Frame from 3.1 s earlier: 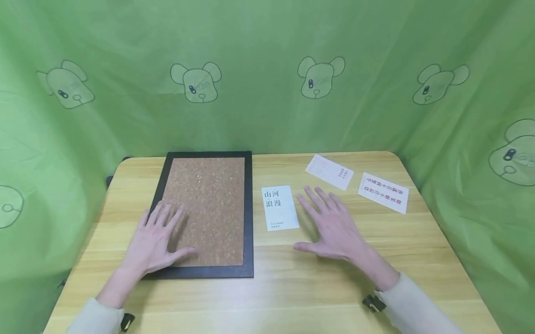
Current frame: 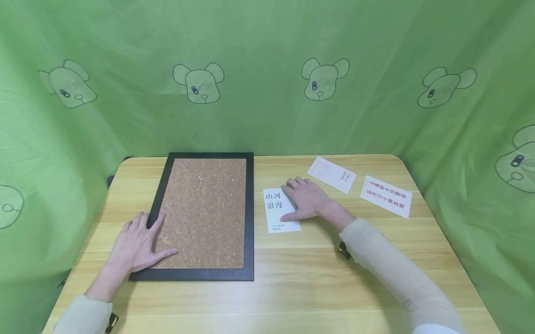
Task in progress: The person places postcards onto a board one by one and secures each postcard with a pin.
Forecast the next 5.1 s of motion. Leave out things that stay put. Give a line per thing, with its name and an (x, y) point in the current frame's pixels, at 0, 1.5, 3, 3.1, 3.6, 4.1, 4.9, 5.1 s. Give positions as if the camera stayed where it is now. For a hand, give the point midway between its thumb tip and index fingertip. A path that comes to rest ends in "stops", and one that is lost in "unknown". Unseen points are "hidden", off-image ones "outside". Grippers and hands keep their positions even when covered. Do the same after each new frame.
white postcard with large dark Chinese characters: (282, 211) (284, 208) (284, 206) (284, 206) (283, 206) (283, 204) (278, 200) (276, 199)
right hand: (294, 202) (297, 200) (299, 190) (299, 190) (300, 185) (301, 182) (296, 176) (295, 175)

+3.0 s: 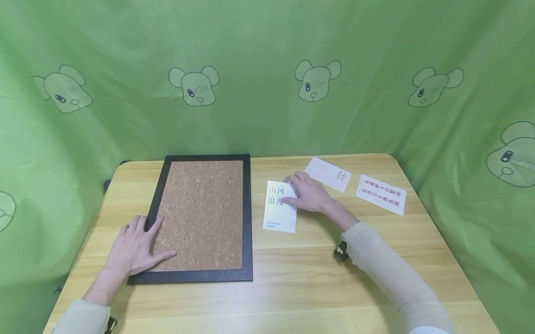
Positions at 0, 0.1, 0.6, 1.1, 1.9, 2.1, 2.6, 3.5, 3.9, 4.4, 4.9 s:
white postcard with large dark Chinese characters: (281, 206) (281, 206) (280, 206) (280, 204) (275, 200) (273, 199) (265, 198) (253, 196) (245, 195) (236, 195) (228, 196)
black-framed cork board: (199, 215) (199, 215) (199, 215) (199, 215) (199, 215) (199, 215) (199, 215) (210, 215) stops
right hand: (296, 190) (296, 190) (296, 185) (297, 182) (292, 176) (291, 175) (283, 174) (272, 172) (264, 171) (255, 171) (246, 172)

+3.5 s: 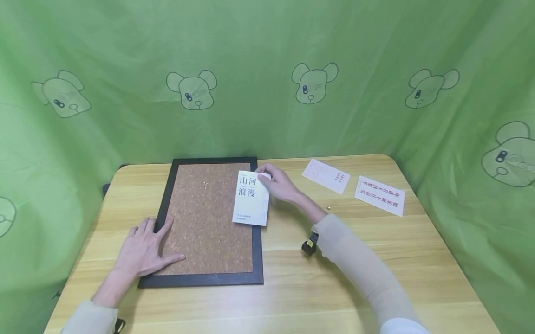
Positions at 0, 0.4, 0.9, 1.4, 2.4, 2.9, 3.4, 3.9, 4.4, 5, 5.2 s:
white postcard with large dark Chinese characters: (252, 199) (244, 197) (235, 198) (227, 198) (219, 199) (217, 200) (217, 200) (216, 200) (214, 201) (210, 200) (208, 199)
left hand: (192, 235) (192, 235) (192, 235) (192, 234) (214, 214) (219, 212) (219, 211) (218, 211) (211, 218) stops
right hand: (271, 174) (263, 173) (253, 174) (245, 175) (238, 176) (235, 176) (234, 183) (233, 190) (232, 190) (228, 189) (227, 189)

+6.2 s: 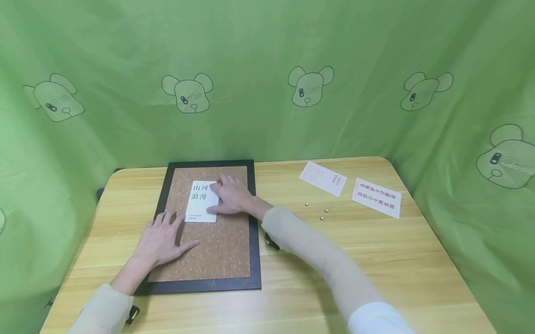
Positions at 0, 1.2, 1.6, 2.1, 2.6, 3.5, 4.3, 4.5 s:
white postcard with large dark Chinese characters: (202, 201) (200, 199) (197, 197) (194, 196) (191, 195) stops
right hand: (223, 198) (219, 204) (216, 202) (213, 201) (210, 200) (206, 199) (215, 198) (225, 196)

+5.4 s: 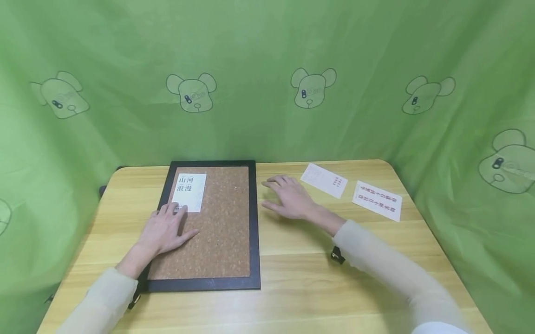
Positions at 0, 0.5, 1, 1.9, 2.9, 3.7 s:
right hand: (275, 192) (296, 194) (315, 198) (319, 206) stops

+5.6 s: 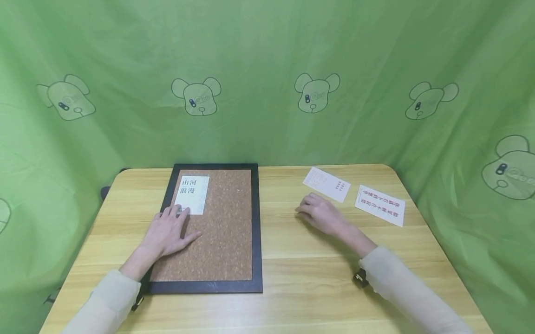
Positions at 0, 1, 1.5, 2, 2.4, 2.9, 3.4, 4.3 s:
small gold pin: (297, 210) (279, 211) (272, 209) (304, 251) (304, 251) (304, 251) (304, 251) (301, 248)
right hand: (310, 212) (293, 213) (287, 212) (282, 216) (287, 226) (309, 239) (318, 251) (314, 247)

